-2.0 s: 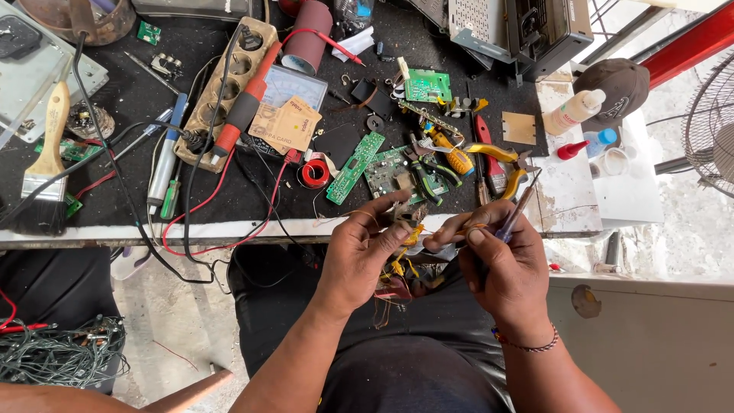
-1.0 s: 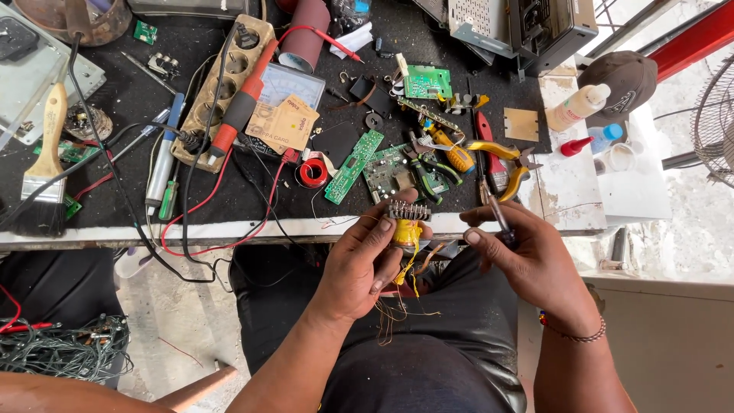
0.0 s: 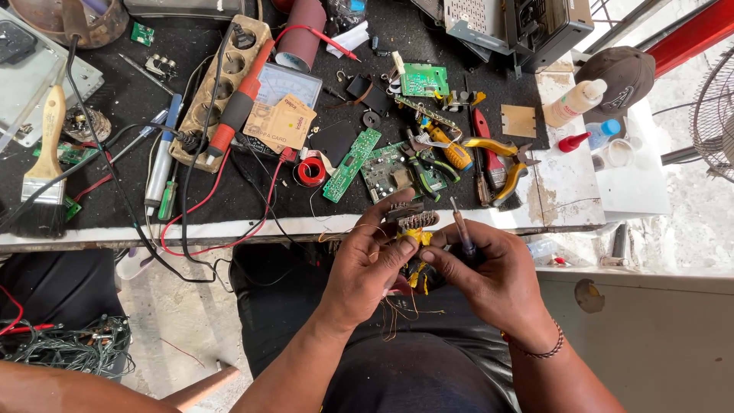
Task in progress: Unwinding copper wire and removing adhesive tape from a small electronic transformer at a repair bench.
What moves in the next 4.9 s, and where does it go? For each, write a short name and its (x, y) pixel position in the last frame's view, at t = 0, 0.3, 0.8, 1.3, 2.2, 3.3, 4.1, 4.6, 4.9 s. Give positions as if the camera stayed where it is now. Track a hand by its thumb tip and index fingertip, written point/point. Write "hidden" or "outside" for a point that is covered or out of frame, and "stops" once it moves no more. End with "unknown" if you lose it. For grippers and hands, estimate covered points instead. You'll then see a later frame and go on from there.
purple-handled screwdriver: (463, 233) (477, 223) (498, 220) (496, 205) (452, 258) (460, 246) (451, 245) (445, 248) (445, 254)
yellow tape strip tangled with copper wire: (420, 275) (445, 266) (458, 234) (442, 207) (449, 186) stops
left hand: (410, 240)/(409, 191) (405, 235)/(412, 197) (406, 240)/(422, 202) (403, 242)/(411, 209) (394, 231)/(405, 204) (398, 233)/(415, 194) (400, 227)/(418, 191) (393, 226)/(417, 185) (417, 246)/(424, 213)
right hand: (428, 249)/(432, 244) (445, 248)/(442, 249) (448, 240)/(455, 234) (454, 219)/(453, 195) (453, 273)/(436, 237) (458, 259)/(443, 221) (454, 256)/(437, 223) (448, 261)/(429, 225) (448, 269)/(431, 233)

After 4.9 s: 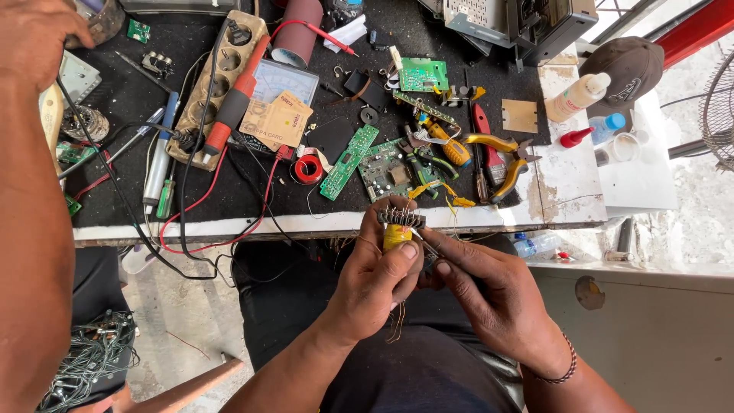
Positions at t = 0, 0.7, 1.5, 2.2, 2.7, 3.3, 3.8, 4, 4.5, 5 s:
left hand: (410, 247)/(418, 213) (419, 243)/(427, 226) (419, 236)/(419, 231) (428, 241)/(427, 216) (422, 243)/(422, 214) (419, 245)/(417, 215) (424, 246)/(414, 215) (420, 247)/(409, 217) (412, 241)/(405, 210) (408, 241)/(399, 205)
right hand: (442, 269)/(426, 233) (440, 265)/(440, 234) (438, 254)/(430, 230) (452, 257)/(442, 229) (446, 261)/(437, 237) (447, 264)/(437, 238) (450, 261)/(445, 243) (450, 263)/(432, 228) (441, 259)/(425, 223) (439, 265)/(423, 227)

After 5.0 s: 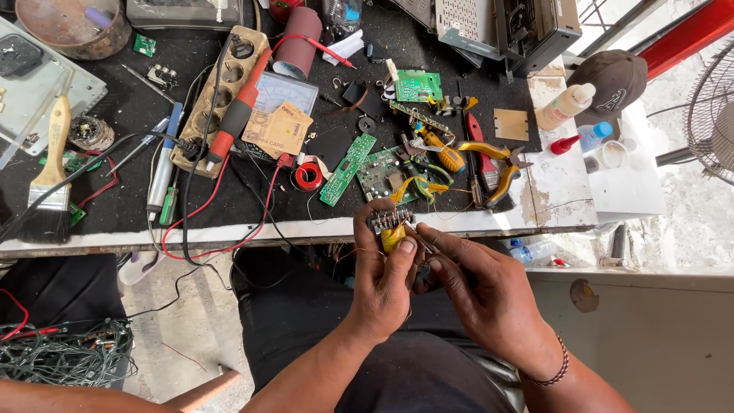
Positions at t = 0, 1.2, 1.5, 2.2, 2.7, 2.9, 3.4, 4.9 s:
small yellow-taped transformer: (391, 229) (398, 230) (380, 217) (398, 231) (400, 232) (402, 232) (397, 218) (392, 222)
purple-handled screwdriver: (434, 251) (446, 234) (448, 231) (450, 226) (454, 226) (458, 223) (477, 219) (427, 246)
left hand: (405, 243)/(397, 209) (413, 245)/(405, 208) (387, 232)/(394, 197) (408, 247)/(408, 202) (405, 247)/(405, 201) (409, 243)/(414, 206) (393, 227)/(416, 203) (405, 239)/(394, 203)
right hand: (436, 265)/(420, 228) (452, 250)/(417, 215) (450, 243)/(430, 194) (423, 245)/(414, 218) (424, 238)/(427, 241) (427, 241)/(425, 246) (479, 238)/(446, 223) (436, 255)/(415, 262)

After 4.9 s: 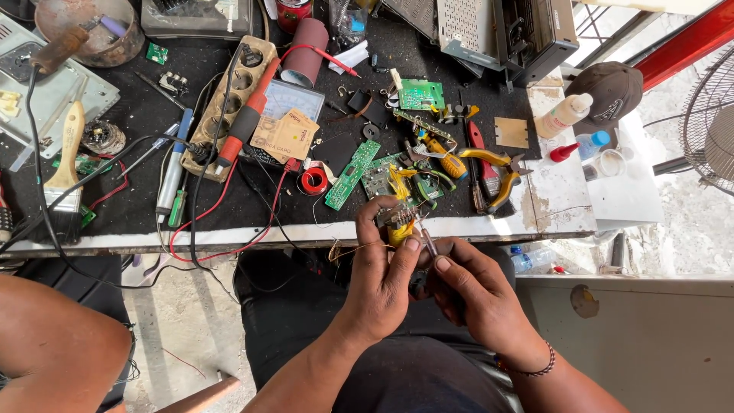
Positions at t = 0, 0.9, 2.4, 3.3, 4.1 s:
small yellow-taped transformer: (399, 225) (422, 235) (376, 219) (364, 216) (376, 215)
purple-handled screwdriver: (432, 249) (488, 224) (425, 251) (409, 157) (409, 157)
green and black wire cutters: (423, 178) (423, 178) (423, 178) (427, 185) (447, 219)
yellow tape strip tangled with copper wire: (400, 181) (432, 214) (371, 182) stops
left hand: (411, 241)/(401, 206) (417, 239)/(429, 236) (388, 234)/(375, 201) (360, 225)/(370, 204) (377, 215)/(382, 208)
right hand: (441, 257)/(420, 264) (458, 230)/(456, 237) (439, 274)/(422, 229) (419, 201)/(426, 169) (425, 230)/(436, 187)

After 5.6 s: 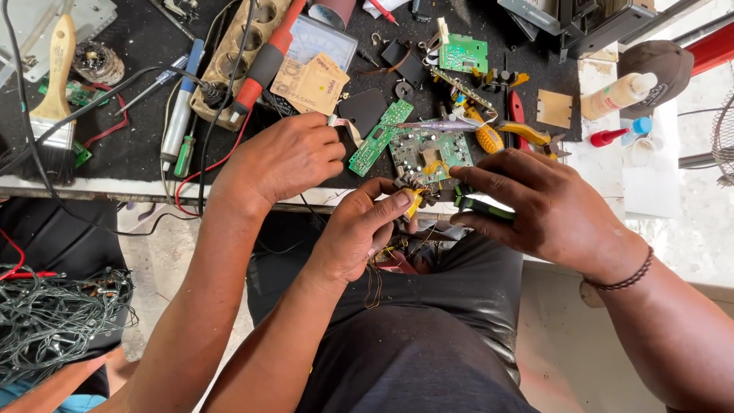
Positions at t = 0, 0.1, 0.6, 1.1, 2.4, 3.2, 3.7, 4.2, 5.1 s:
small yellow-taped transformer: (411, 197) (413, 194) (425, 189) (443, 199) (443, 209) (463, 227) (379, 164) (400, 170) (425, 192)
green and black wire cutters: (468, 203) (471, 200) (508, 185) (496, 204) (543, 200) (542, 144) (476, 161) stops
yellow tape strip tangled with copper wire: (434, 168) (434, 168) (434, 168) (434, 168) (508, 185) (547, 234) (447, 144) (465, 139) (487, 229)
left hand: (406, 196)/(406, 200) (408, 192)/(407, 198) (428, 202)/(421, 177) (464, 226)/(452, 178) (454, 228)/(430, 185) (448, 243)/(449, 241) (367, 169)/(385, 152) (379, 171)/(409, 171) (416, 198)/(416, 207)
right hand: (459, 222)/(455, 171) (459, 222)/(458, 169) (473, 205)/(487, 172) (469, 210)/(484, 176) (504, 210)/(521, 178) (506, 163)/(518, 133) (465, 168)/(474, 131) (490, 162)/(484, 152) (453, 220)/(463, 153)

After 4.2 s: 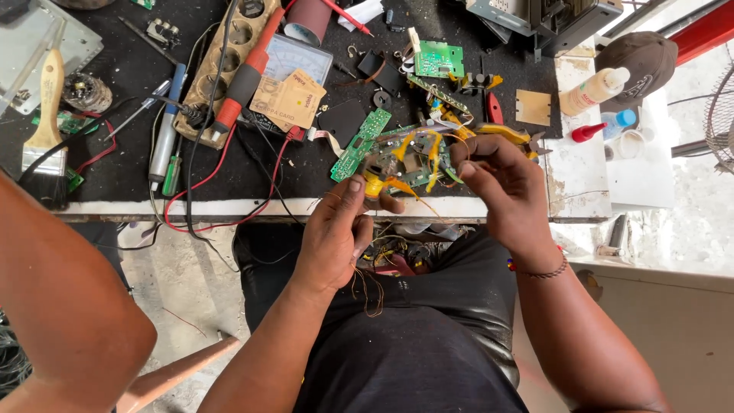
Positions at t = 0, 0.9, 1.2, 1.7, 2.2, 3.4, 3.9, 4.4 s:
small yellow-taped transformer: (376, 178) (400, 198) (394, 200) (400, 205) (360, 174) (413, 213) (374, 198) (382, 189)
yellow tape strip tangled with copper wire: (417, 149) (438, 231) (432, 233) (439, 242) (429, 191) (469, 218) (448, 227) (458, 236)
left hand: (354, 180)/(385, 179) (390, 205)/(393, 213) (378, 194)/(392, 208) (375, 194)/(400, 210) (342, 178)/(359, 178) (415, 226)/(424, 201) (365, 212)/(378, 189) (363, 195)/(382, 184)
right hand: (461, 166)/(456, 156) (424, 225)/(426, 160) (441, 211)/(421, 191) (453, 210)/(438, 205) (472, 237)/(468, 225) (441, 209)/(435, 202) (461, 156)/(469, 132) (437, 178)/(440, 144)

